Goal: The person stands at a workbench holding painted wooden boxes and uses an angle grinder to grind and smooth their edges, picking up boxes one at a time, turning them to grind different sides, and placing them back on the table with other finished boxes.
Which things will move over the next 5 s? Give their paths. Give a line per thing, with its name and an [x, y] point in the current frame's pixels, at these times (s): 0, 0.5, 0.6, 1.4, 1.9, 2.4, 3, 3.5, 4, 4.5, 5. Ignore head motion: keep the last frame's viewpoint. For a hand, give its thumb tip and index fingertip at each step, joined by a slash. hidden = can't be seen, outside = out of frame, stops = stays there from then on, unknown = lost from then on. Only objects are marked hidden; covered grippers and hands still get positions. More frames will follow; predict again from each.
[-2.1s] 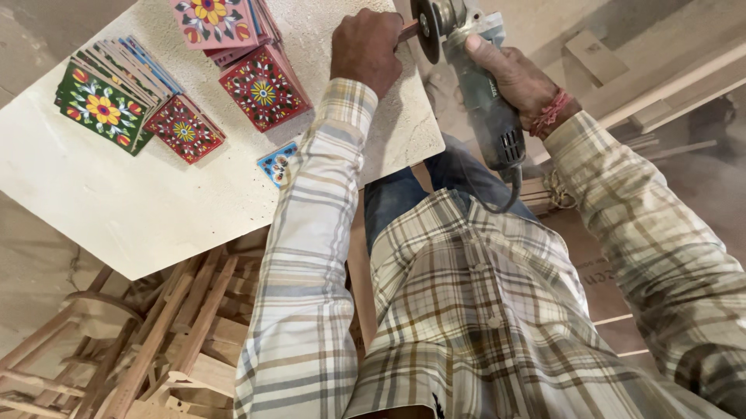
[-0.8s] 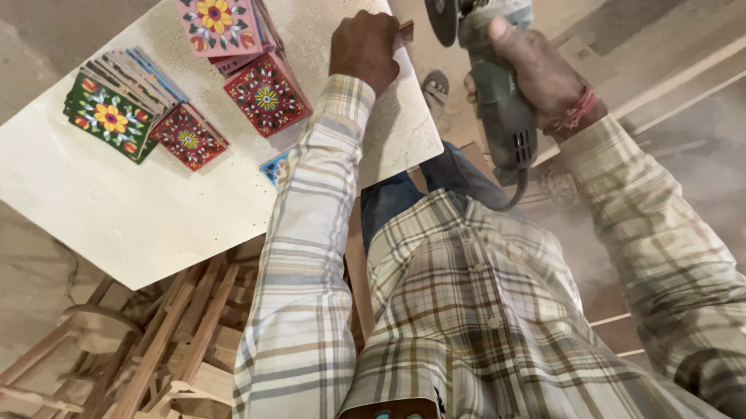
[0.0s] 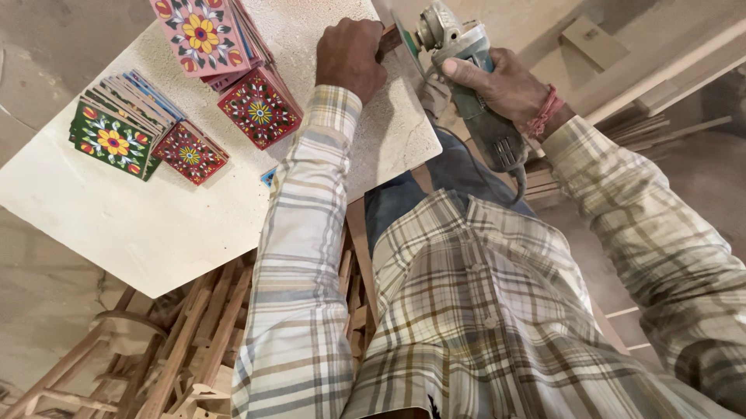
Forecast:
angle grinder: [471, 84] [469, 82] [469, 82] [473, 88] [468, 85] [478, 75] [473, 85] [471, 87] [481, 81] [519, 94] [515, 105]
red painted wooden tile: [387, 42] [388, 42] [387, 42] [386, 40] [385, 39] [387, 36] [386, 37] [386, 38] [387, 36] [358, 49] [359, 61]
right hand: [448, 70]/[452, 80] [443, 65]/[449, 81] [440, 64]/[447, 78] [455, 66]/[456, 91] [449, 61]/[447, 78] [474, 35]/[449, 49] [453, 68]/[456, 84] [447, 68]/[455, 86] [449, 56]/[453, 60] [505, 65]/[501, 89] [514, 75]/[497, 95]

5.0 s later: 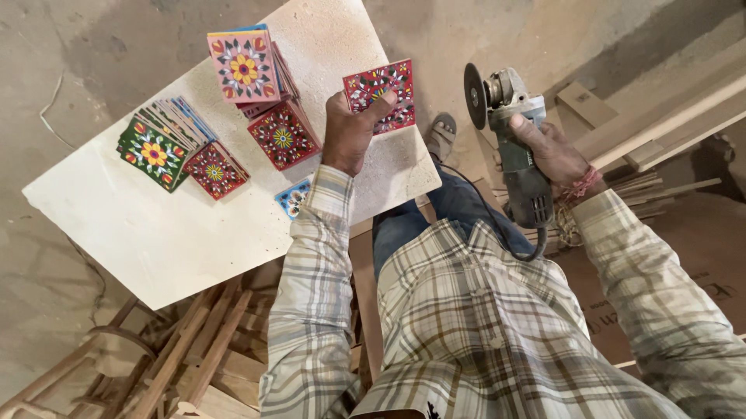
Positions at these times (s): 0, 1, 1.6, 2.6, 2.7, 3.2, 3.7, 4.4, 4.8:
angle grinder: [516, 144] [504, 159] [481, 134] [479, 124] [478, 124] [479, 123] [493, 122] [482, 138] [482, 131]
red painted wooden tile: [380, 98] [397, 102] [406, 94] stops
left hand: [392, 96]/[391, 86] [395, 108]/[395, 101] stops
right hand: [515, 118]/[500, 136] [499, 129]/[488, 149] [466, 107]/[465, 128] [464, 103]/[460, 122] [465, 104]/[461, 121] [464, 99]/[457, 118] [498, 91]/[467, 103] [461, 117]/[459, 126] [458, 112]/[458, 126]

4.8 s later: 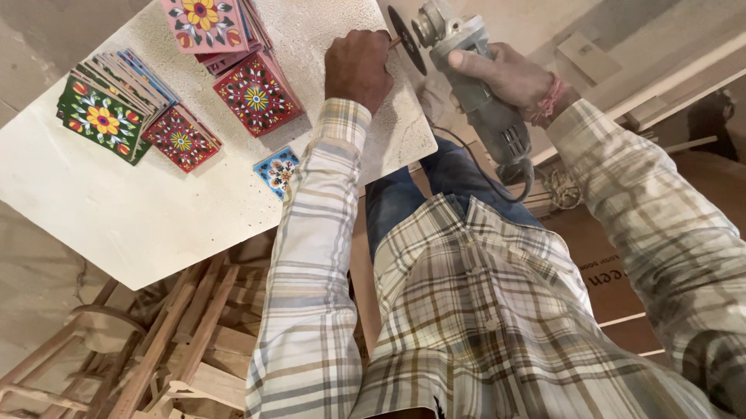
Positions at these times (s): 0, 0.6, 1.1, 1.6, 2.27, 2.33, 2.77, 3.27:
angle grinder: [476, 84] [483, 83] [512, 95] [415, 102] [383, 129] [378, 134] [391, 194] [487, 201]
red painted wooden tile: [393, 43] [392, 44] [351, 62] [296, 119] [236, 97] [233, 96] [260, 99] [356, 41]
left hand: [379, 60]/[381, 49] [375, 59]/[380, 50] [358, 65]/[360, 58] [302, 115]/[301, 101] [242, 108]/[258, 111] [240, 109]/[249, 104] [265, 115]/[252, 84] [345, 53]/[347, 50]
right hand: [450, 60]/[449, 79] [466, 58]/[449, 65] [497, 94]/[490, 88] [396, 92]/[397, 97] [369, 123]/[369, 117] [367, 127]/[366, 121] [400, 207]/[384, 166] [506, 205]/[474, 178]

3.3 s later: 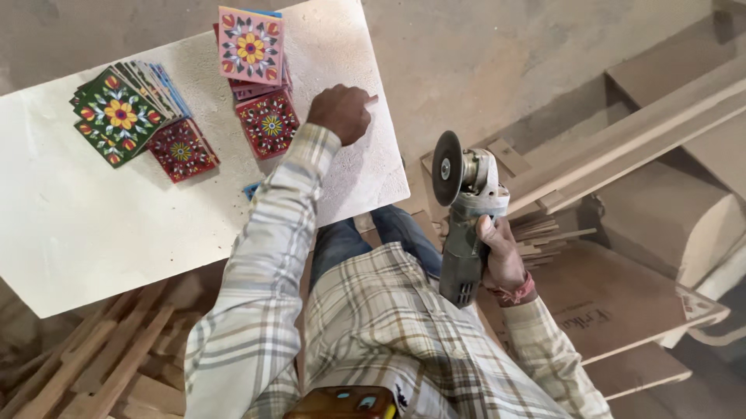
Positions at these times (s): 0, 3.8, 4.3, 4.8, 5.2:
angle grinder: [470, 219] [444, 110] [443, 111] [435, 115] [435, 117]
red painted wooden tile: [371, 101] hidden hidden hidden [376, 67]
right hand: [486, 218]/[458, 205] [438, 83]/[425, 99] [438, 85]/[425, 99] [422, 88]/[414, 107] [420, 91]/[415, 111]

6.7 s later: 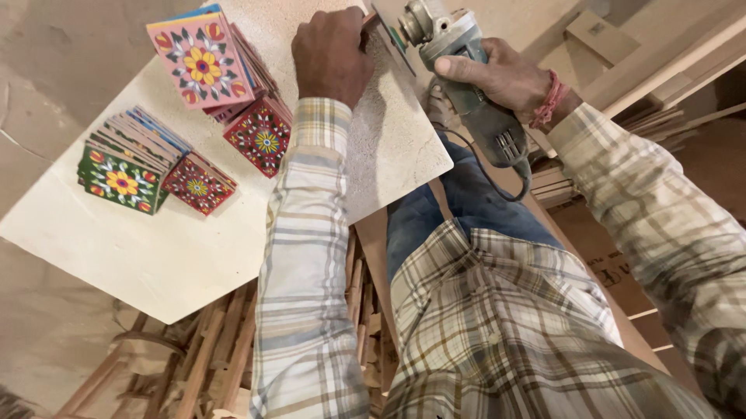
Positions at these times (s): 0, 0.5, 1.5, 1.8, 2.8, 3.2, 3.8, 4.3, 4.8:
angle grinder: [469, 84] [461, 71] [489, 119] [458, 107] [399, 103] [397, 103] [402, 105] [386, 119] [386, 119]
red painted wooden tile: [369, 22] [370, 24] [332, 43] [317, 91] [333, 149] [329, 156] [327, 178] [404, 212] [337, 226]
left hand: [356, 43]/[356, 34] [363, 34]/[362, 30] [340, 41]/[347, 48] [321, 82]/[327, 75] [330, 156]/[320, 131] [324, 169]/[318, 143] [339, 178]/[306, 158] [397, 215]/[380, 190] [360, 253]/[299, 219]
right hand: [430, 65]/[435, 72] [426, 46]/[438, 62] [468, 116]/[464, 113] [436, 101]/[432, 103] [385, 95]/[384, 110] [380, 99]/[383, 112] [392, 129]/[419, 105] [411, 194]/[406, 191] [357, 213]/[357, 211]

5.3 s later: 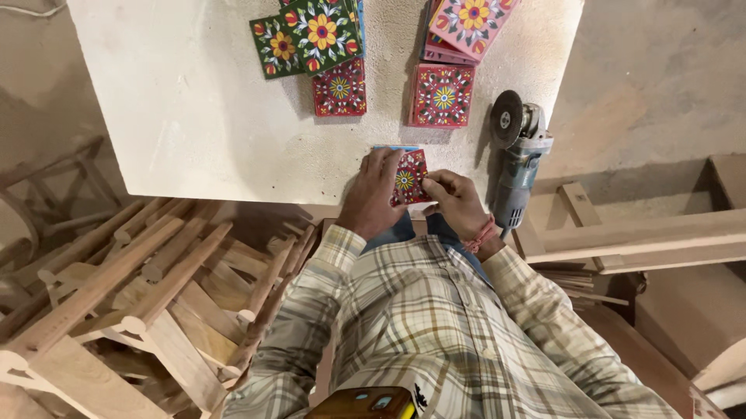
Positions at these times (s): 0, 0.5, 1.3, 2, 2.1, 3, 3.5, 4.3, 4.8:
red painted wooden tile: [404, 178] [406, 165] [421, 168] [446, 182] [448, 181] [443, 153] [435, 170] [426, 163] [432, 167]
blue painted wooden tile: [394, 149] [394, 149] [394, 149] [394, 149] [394, 149] [430, 162] [429, 173] [423, 164] [428, 168]
red painted wooden tile: [339, 87] [339, 87] [344, 109] [337, 89] stops
left hand: [408, 206]/[401, 148] [363, 113]/[310, 86] [366, 122]/[306, 85] [391, 155]/[369, 110] [398, 189]/[398, 141] [427, 164]/[431, 135] [435, 196]/[418, 146] [437, 185]/[416, 141] [438, 187]/[418, 139]
right hand: [426, 182]/[420, 181] [428, 172]/[423, 171] [440, 176]/[436, 177] [465, 193]/[459, 195] [468, 192]/[462, 194] [441, 148]/[437, 143] [436, 186]/[444, 179] [431, 177]/[432, 169] [428, 156]/[432, 158]

